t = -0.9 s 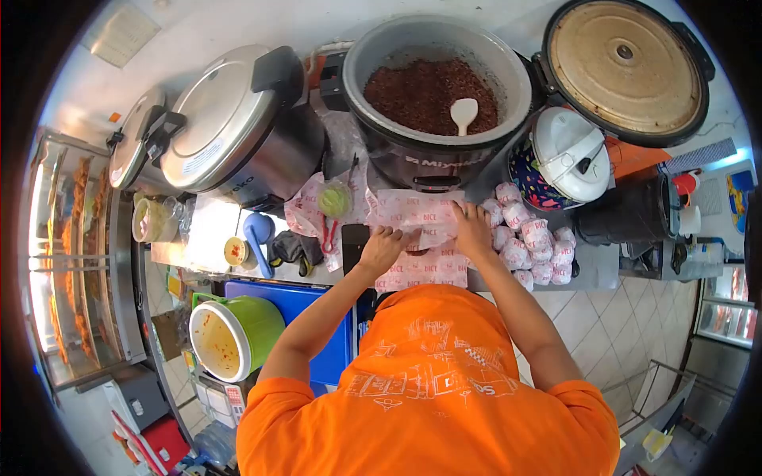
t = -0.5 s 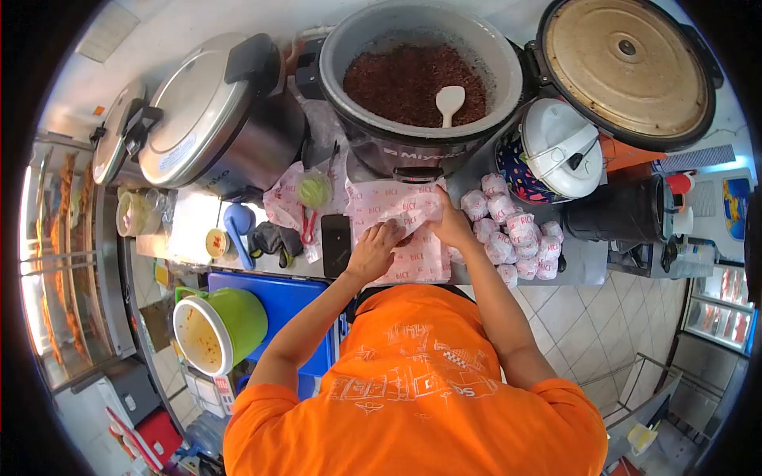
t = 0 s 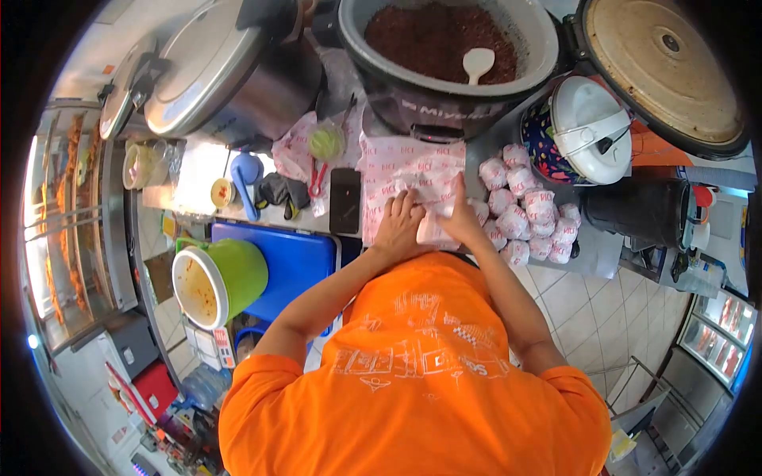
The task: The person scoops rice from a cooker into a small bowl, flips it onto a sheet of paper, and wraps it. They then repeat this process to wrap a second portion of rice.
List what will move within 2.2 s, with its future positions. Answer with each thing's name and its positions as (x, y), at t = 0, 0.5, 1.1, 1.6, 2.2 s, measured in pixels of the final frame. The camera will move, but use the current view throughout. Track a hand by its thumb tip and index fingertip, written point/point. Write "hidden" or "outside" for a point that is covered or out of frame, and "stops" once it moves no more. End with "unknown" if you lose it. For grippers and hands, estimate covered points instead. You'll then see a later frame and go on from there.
white rice wrapping paper with red print: (426, 209) (419, 198) (411, 189) (410, 190) (410, 184)
left hand: (432, 238)/(421, 209) (411, 206)/(405, 195) (389, 189)/(385, 186) (394, 208)/(392, 196) (394, 190)/(390, 186)
right hand: (439, 213)/(464, 171) (431, 206)/(431, 195) (433, 183)/(435, 180) (434, 202)/(431, 199) (433, 184)/(429, 180)

